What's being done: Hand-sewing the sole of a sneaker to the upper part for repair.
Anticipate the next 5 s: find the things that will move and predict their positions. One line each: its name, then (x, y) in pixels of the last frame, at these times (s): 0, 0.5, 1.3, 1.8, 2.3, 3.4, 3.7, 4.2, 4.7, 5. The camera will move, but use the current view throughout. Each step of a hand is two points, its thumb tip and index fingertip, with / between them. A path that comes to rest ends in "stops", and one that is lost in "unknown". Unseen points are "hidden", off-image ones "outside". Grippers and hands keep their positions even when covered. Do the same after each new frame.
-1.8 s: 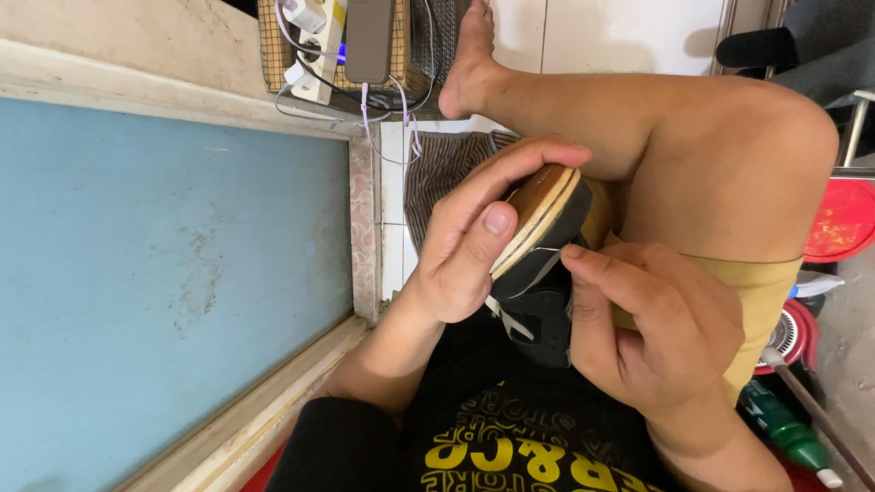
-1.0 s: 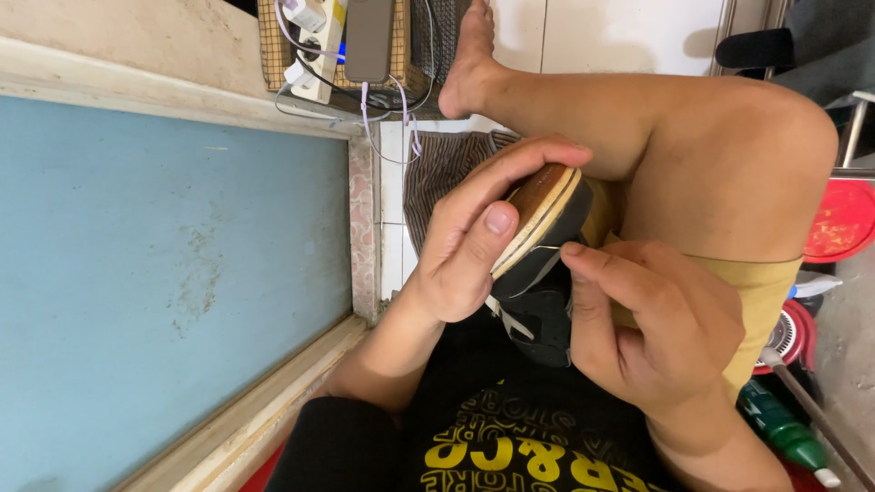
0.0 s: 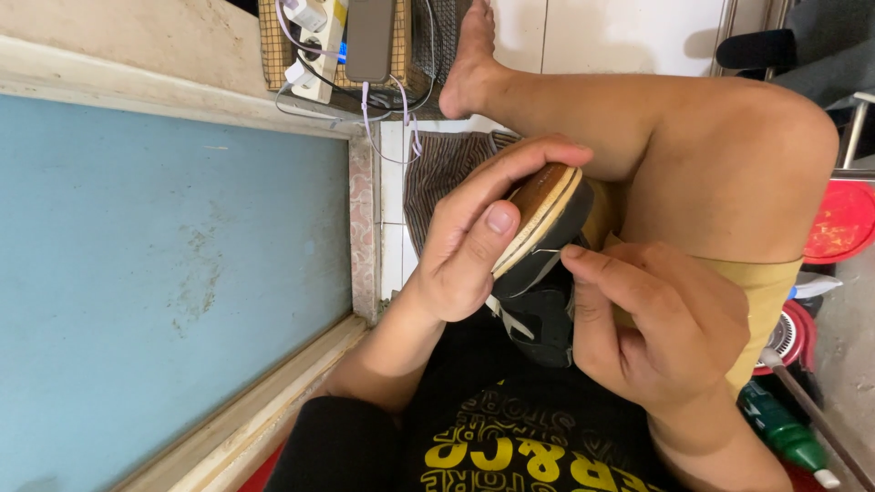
left hand: (507, 208)/(576, 156) (505, 210)/(574, 156) (506, 211)/(575, 158) (523, 216)/(585, 161) (514, 212)/(579, 160) (510, 215)/(579, 160) stops

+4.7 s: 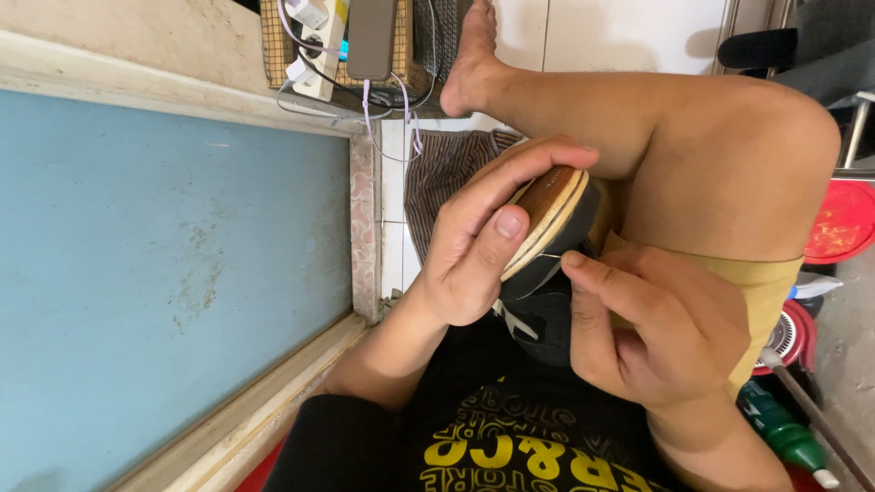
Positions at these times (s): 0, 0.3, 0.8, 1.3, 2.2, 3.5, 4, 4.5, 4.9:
thin metal hooked pick tool: (555, 256) (553, 260) (550, 266) (574, 259) (566, 247) (577, 248) (567, 247) stops
right hand: (582, 263)/(577, 255) (591, 265)/(574, 264) (592, 276)/(567, 269) (612, 266)/(594, 257) (596, 252)/(588, 245) (604, 254)/(598, 249) (597, 252)/(587, 248) (594, 252)/(585, 251) (589, 254)/(585, 253)

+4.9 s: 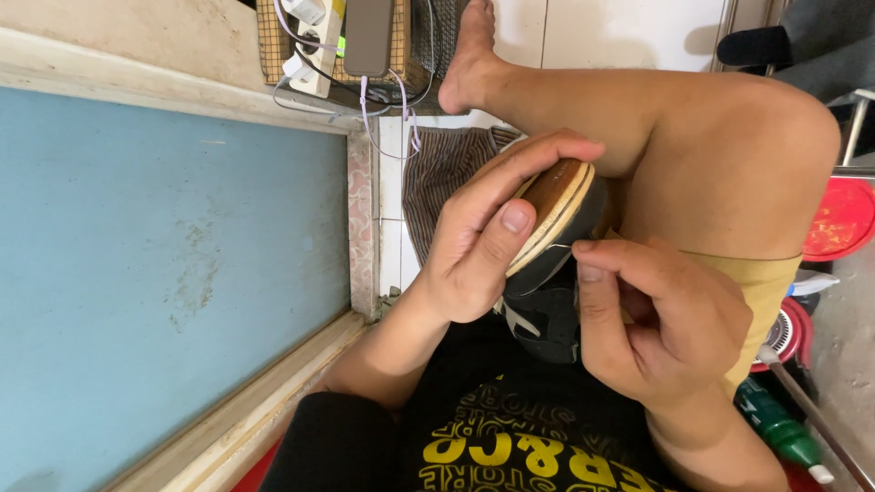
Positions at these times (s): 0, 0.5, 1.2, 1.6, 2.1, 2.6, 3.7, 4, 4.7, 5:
black sneaker with brown sole: (552, 245) (551, 243) (540, 244) (540, 245) (552, 243) (548, 256) (531, 260) stops
thin metal hooked pick tool: (565, 246) (564, 245) (556, 243) (555, 245) (635, 289) (665, 265) (602, 286) stops
left hand: (525, 206)/(586, 152) (522, 203)/(586, 153) (500, 222)/(537, 147) (500, 231)/(536, 150) (516, 242)/(544, 155) (507, 227)/(563, 160) (497, 230)/(563, 176) (506, 234)/(568, 180) stops
right hand: (589, 253)/(585, 252) (590, 251)/(586, 250) (588, 253)/(577, 241) (584, 258)/(573, 245) (567, 266)/(593, 250) (580, 272)/(629, 199) (578, 284)/(538, 278) (570, 286)/(533, 281) stops

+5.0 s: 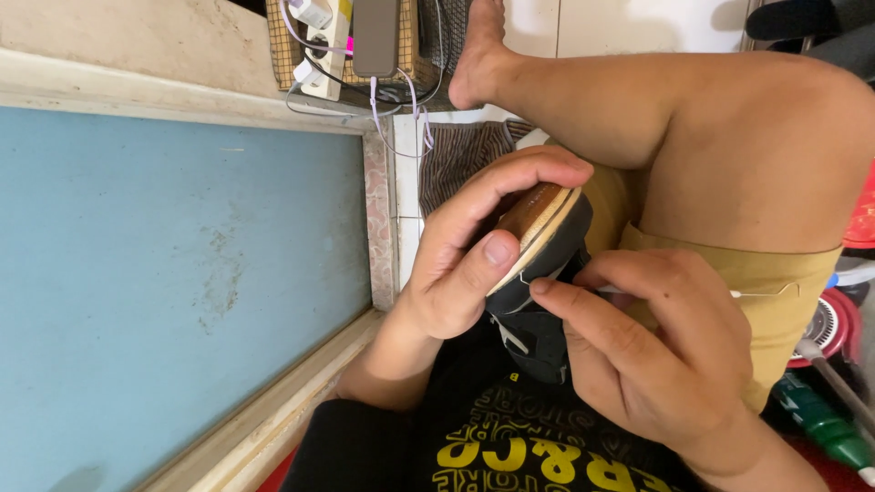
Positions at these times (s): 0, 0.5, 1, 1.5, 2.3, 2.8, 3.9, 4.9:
thin metal hooked pick tool: (608, 288) (597, 283) (599, 279) (644, 276) (623, 279) (652, 283) (640, 276) (630, 279)
left hand: (503, 238)/(574, 175) (507, 237)/(577, 175) (514, 242)/(577, 176) (516, 239)/(585, 172) (516, 231)/(582, 167) (525, 244)/(591, 174) (529, 241)/(597, 174) (516, 226)/(576, 162)
right hand: (579, 286)/(540, 283) (578, 285)/(543, 279) (588, 278)/(558, 275) (606, 265)/(575, 270) (603, 268)/(556, 273) (627, 256)/(593, 272) (610, 257)/(578, 267) (616, 262)/(566, 270)

